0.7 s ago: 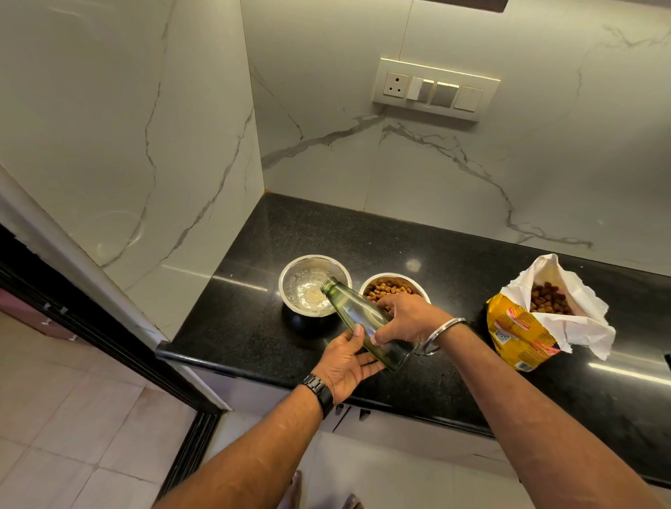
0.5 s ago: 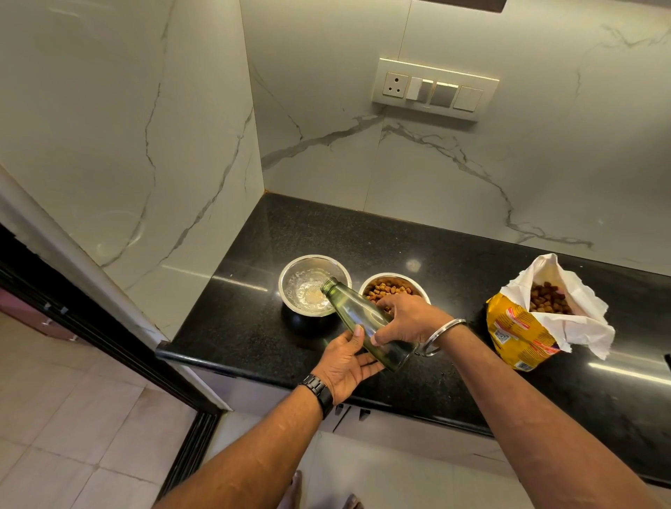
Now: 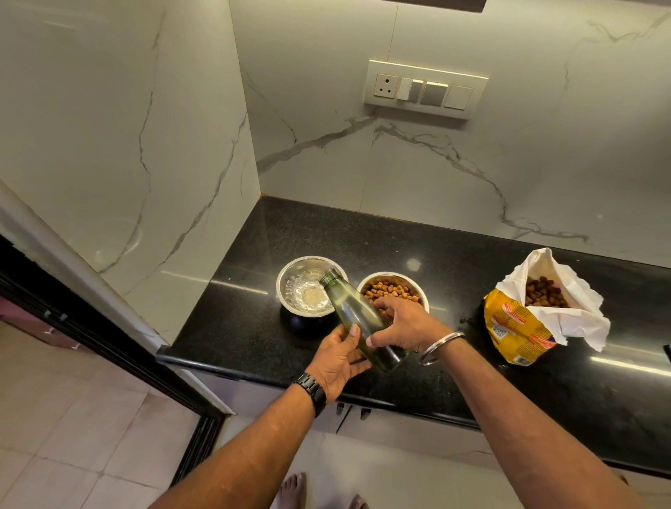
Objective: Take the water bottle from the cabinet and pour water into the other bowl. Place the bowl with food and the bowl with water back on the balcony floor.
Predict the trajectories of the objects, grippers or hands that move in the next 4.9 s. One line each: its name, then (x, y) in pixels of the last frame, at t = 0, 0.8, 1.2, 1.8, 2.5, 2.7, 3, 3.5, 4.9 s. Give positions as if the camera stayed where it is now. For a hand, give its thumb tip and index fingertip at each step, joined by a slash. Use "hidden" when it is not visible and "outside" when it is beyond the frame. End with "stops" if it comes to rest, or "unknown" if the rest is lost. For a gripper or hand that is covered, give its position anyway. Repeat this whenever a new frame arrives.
green water bottle: (363, 320) (448, 312) (491, 327) (488, 334) stops
steel water bowl: (310, 287) (310, 287) (310, 287) (310, 287) (310, 287) (310, 287) (312, 286) (312, 287) (189, 416)
steel bowl of pet food: (393, 296) (393, 296) (393, 296) (393, 296) (393, 296) (393, 296) (392, 303) (391, 304) (307, 379)
left hand: (358, 327)/(362, 323) (442, 335)/(437, 302) (477, 348)/(480, 315) (471, 358)/(475, 323) (391, 310)/(391, 298) (333, 299)/(326, 282) (287, 297)/(263, 287) (291, 308)/(291, 298) (152, 487)/(154, 473)
right hand: (369, 342)/(369, 308) (438, 346)/(457, 308) (470, 350)/(500, 323) (470, 359)/(498, 330) (417, 338)/(427, 332) (405, 327)/(421, 317) (399, 325)/(422, 316) (402, 332)/(413, 323) (335, 402)/(337, 381)

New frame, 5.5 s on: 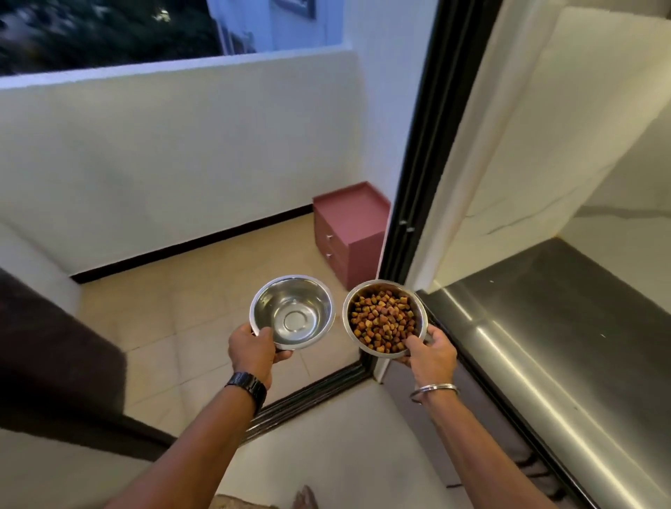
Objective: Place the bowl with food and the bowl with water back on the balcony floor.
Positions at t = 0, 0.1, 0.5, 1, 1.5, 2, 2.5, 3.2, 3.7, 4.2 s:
steel water bowl: (292, 312) (273, 302) (229, 276) (212, 236) (205, 206) (193, 182) (204, 188) (224, 248) (234, 277) (238, 282)
steel bowl of pet food: (385, 319) (364, 305) (310, 265) (281, 219) (267, 189) (253, 169) (252, 178) (258, 238) (266, 264) (266, 271)
left hand: (263, 335)/(266, 324) (246, 328)/(248, 317) (207, 303)/(207, 293) (199, 257)/(198, 250) (193, 223)/(193, 216) (182, 194)/(181, 188) (195, 198)/(194, 192) (217, 257)/(217, 253) (229, 284)/(227, 282) (233, 289)/(231, 286)
right hand: (404, 340)/(408, 325) (385, 325)/(388, 311) (331, 276)/(333, 264) (302, 223)/(301, 213) (284, 191)/(284, 185) (268, 169)/(268, 163) (267, 179)/(268, 173) (269, 239)/(270, 234) (276, 265)/(278, 261) (275, 273)/(277, 268)

